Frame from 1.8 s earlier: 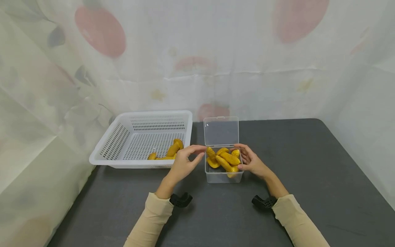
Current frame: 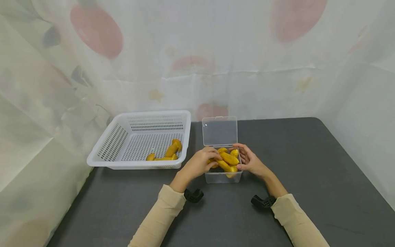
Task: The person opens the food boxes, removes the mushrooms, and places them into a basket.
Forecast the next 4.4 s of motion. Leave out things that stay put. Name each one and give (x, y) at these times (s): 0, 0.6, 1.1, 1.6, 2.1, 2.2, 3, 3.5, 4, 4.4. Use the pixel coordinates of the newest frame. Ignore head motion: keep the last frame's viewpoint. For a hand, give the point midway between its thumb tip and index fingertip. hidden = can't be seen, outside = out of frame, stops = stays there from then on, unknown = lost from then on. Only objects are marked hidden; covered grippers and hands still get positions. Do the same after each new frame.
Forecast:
yellow mushroom: (225, 166) (225, 166) (222, 162) (218, 155) (211, 148) (208, 147) (187, 138) (178, 139) (171, 139) (169, 146)
left hand: (216, 163) (215, 161) (211, 158) (206, 153) (196, 148) (193, 147) (173, 140) (164, 140) (156, 141) (152, 142)

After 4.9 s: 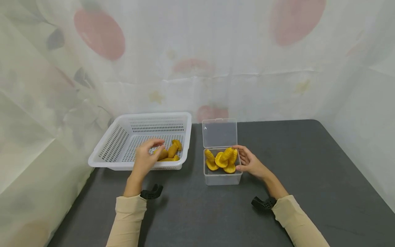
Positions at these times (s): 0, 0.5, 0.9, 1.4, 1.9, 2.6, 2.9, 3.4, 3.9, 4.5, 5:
yellow mushroom: (225, 156) (225, 156) (225, 156) (225, 156) (225, 156) (225, 156) (227, 157) (227, 157) (226, 155) (221, 149) (211, 145)
left hand: (159, 145) (171, 145) (179, 145) (195, 149) (208, 153) (221, 155) (225, 155) (226, 156) (225, 154) (219, 147) (207, 142)

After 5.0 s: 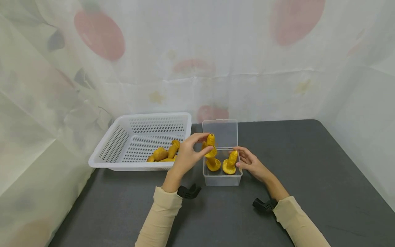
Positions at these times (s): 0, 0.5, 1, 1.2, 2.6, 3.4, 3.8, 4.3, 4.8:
yellow mushroom: (210, 145) (198, 143) (180, 139) (178, 140) (175, 144) stops
left hand: (207, 142) (194, 140) (176, 136) (173, 136) (178, 139) (191, 143) (196, 146) (203, 150) (206, 153)

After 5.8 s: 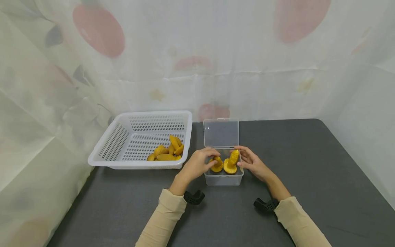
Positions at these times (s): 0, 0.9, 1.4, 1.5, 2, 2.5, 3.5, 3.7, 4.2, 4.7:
yellow mushroom: (217, 163) (216, 162) (216, 160) (216, 160) (214, 155) (206, 150) (178, 141) (174, 142) (169, 154) (169, 154)
left hand: (215, 160) (214, 158) (212, 155) (213, 155) (208, 151) (196, 147) (165, 137) (162, 136) (156, 139) (160, 141)

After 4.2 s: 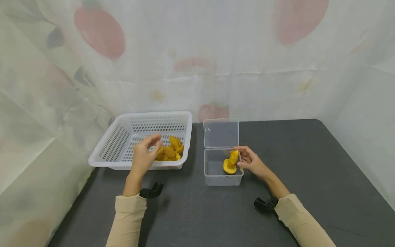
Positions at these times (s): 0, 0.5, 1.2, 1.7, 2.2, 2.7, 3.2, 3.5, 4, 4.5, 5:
left hand: (156, 140) (160, 142) (183, 147) (203, 153) (215, 155) (225, 156) (228, 154) (228, 155) (231, 159) stops

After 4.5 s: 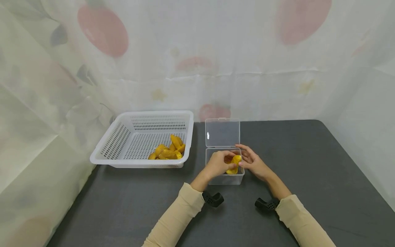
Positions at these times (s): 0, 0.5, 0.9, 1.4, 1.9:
yellow mushroom: (234, 164) (233, 163) (230, 157) (227, 153) (219, 144)
left hand: (233, 161) (231, 160) (227, 155) (223, 150) (213, 142)

